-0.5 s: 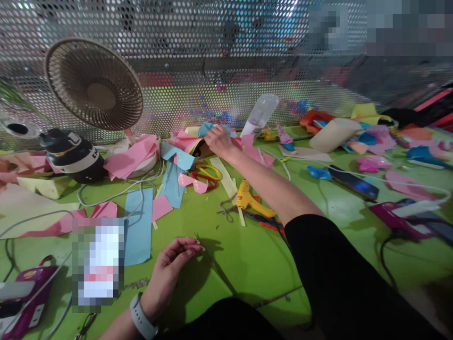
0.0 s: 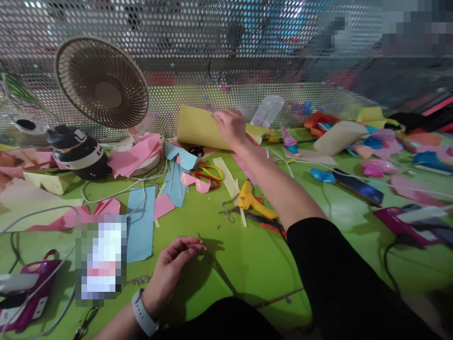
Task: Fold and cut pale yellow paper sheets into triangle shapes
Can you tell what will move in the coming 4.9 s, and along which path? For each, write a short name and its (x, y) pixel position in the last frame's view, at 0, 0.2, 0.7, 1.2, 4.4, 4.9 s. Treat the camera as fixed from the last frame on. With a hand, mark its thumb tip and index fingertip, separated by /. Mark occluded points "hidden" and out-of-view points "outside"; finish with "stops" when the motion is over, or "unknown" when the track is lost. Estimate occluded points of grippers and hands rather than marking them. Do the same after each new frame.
pale yellow paper sheet: (204, 128) (199, 117) (198, 115) (208, 216) hidden hidden
pale yellow paper sheet: hidden hidden hidden (234, 230) (213, 143) (213, 143)
metal tweezers: (222, 273) (222, 273) (222, 273) hidden (205, 248) (228, 229)
left hand: (197, 247)/(199, 243) (197, 247)/(199, 243) (185, 239)/(183, 223) (161, 240)/(159, 223) unknown
right hand: (213, 116)/(212, 121) (222, 99)/(217, 105) (228, 102)/(224, 106) (267, 165)/(266, 171) (218, 293)/(200, 266) (241, 273)/(236, 201)

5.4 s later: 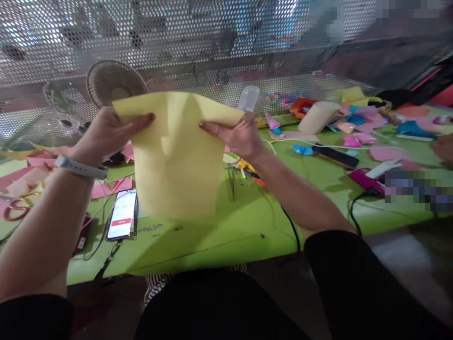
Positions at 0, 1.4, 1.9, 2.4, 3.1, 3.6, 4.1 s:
pale yellow paper sheet: (180, 154) (187, 200) (201, 213) (197, 208) (194, 212) stops
left hand: (134, 118)/(146, 125) (183, 225)/(182, 228) (182, 244)/(190, 241) (171, 220)/(171, 223) (191, 252)/(200, 226) (191, 251)/(200, 223) (192, 250)/(200, 222)

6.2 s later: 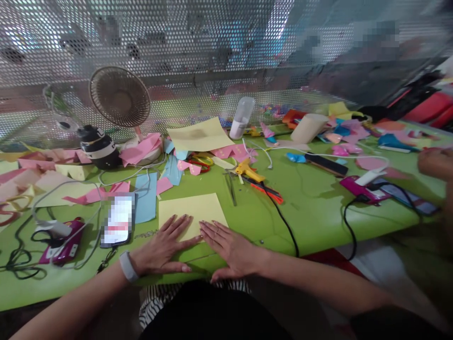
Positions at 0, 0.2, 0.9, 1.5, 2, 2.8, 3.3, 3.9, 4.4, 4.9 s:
pale yellow paper sheet: (192, 214) (192, 216) (195, 210) (201, 203) (200, 199) (201, 194) stops
yellow hot glue gun: (246, 170) (246, 170) (246, 170) (246, 170) (246, 170) (246, 170) (246, 168) (246, 166) (258, 157) (247, 164)
right hand: (211, 283)/(199, 233) (214, 283)/(201, 232) (233, 255)/(223, 217) (233, 220)/(229, 212) (196, 225)/(212, 228) (240, 198)/(251, 205) (229, 160)/(228, 161) (254, 178)/(254, 171) (270, 163)/(269, 162) (263, 172)/(262, 169)

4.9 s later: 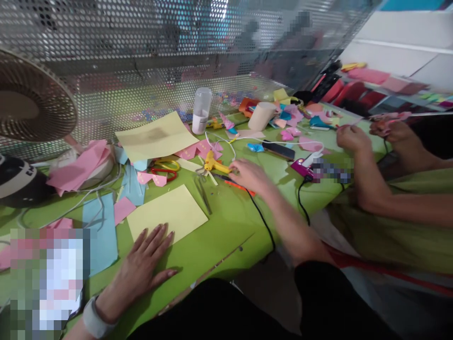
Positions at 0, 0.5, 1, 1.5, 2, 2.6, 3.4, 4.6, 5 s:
pale yellow paper sheet: (168, 215) (166, 217) (165, 219) (168, 219) (169, 217) (170, 216) (171, 214) (173, 207) (173, 208)
orange and black utility knife: (238, 186) (235, 183) (206, 208) (229, 203) (239, 208) (237, 208) (231, 207) (230, 208) (229, 210)
right hand: (230, 174)/(228, 170) (233, 183)/(232, 183) (200, 200)/(195, 203) (222, 207)/(223, 205) (224, 206)/(238, 206) (224, 205)/(237, 206) (218, 213)/(224, 204) (220, 214)/(223, 205) (221, 215)/(221, 208)

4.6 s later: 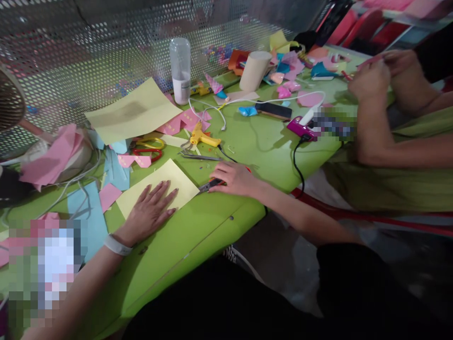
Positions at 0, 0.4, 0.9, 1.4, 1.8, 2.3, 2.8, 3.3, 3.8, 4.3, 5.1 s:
pale yellow paper sheet: (159, 190) (158, 192) (157, 195) (155, 197) (163, 197) (163, 199) (161, 198) (160, 198) (161, 201) stops
orange and black utility knife: (218, 182) (217, 185) (215, 192) (209, 193) (211, 189) (208, 195) (203, 197) (196, 202) (195, 208) (187, 213) (180, 227)
right hand: (208, 190)/(211, 180) (209, 191)/(209, 184) (207, 196)/(207, 190) (205, 198)/(205, 191) (208, 194)/(206, 186) (205, 198)/(203, 191) (200, 202)/(198, 195) (196, 208)/(193, 201) (196, 211)/(192, 205) (191, 219)/(187, 209) (184, 227)/(182, 217)

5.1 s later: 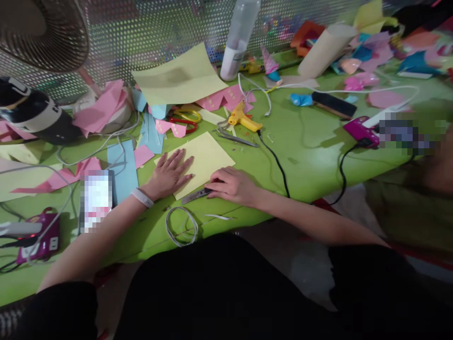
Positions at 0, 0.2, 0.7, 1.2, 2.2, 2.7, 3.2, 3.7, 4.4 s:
pale yellow paper sheet: (197, 163) (197, 164) (188, 169) stops
orange and black utility knife: (205, 192) (205, 192) (219, 182) (226, 176) stops
thin white tape roll: (182, 226) (182, 226) (186, 228) (177, 168) (175, 146) (164, 151) (160, 162) (169, 170) (169, 146)
left hand: (190, 176)/(192, 157) (190, 177)/(193, 158) (183, 214)/(185, 213) (171, 163)/(167, 163) (172, 158)/(171, 145) (167, 164)/(168, 155) (162, 178)/(165, 172) (160, 176)/(160, 185) (148, 143)/(153, 139)
right hand: (205, 195)/(205, 186) (209, 194)/(207, 186) (224, 185)/(220, 177) (201, 170)/(189, 135) (188, 138)/(181, 134) (182, 163)/(185, 162) (194, 165)/(178, 141) (208, 158)/(198, 146) (195, 155)/(189, 156)

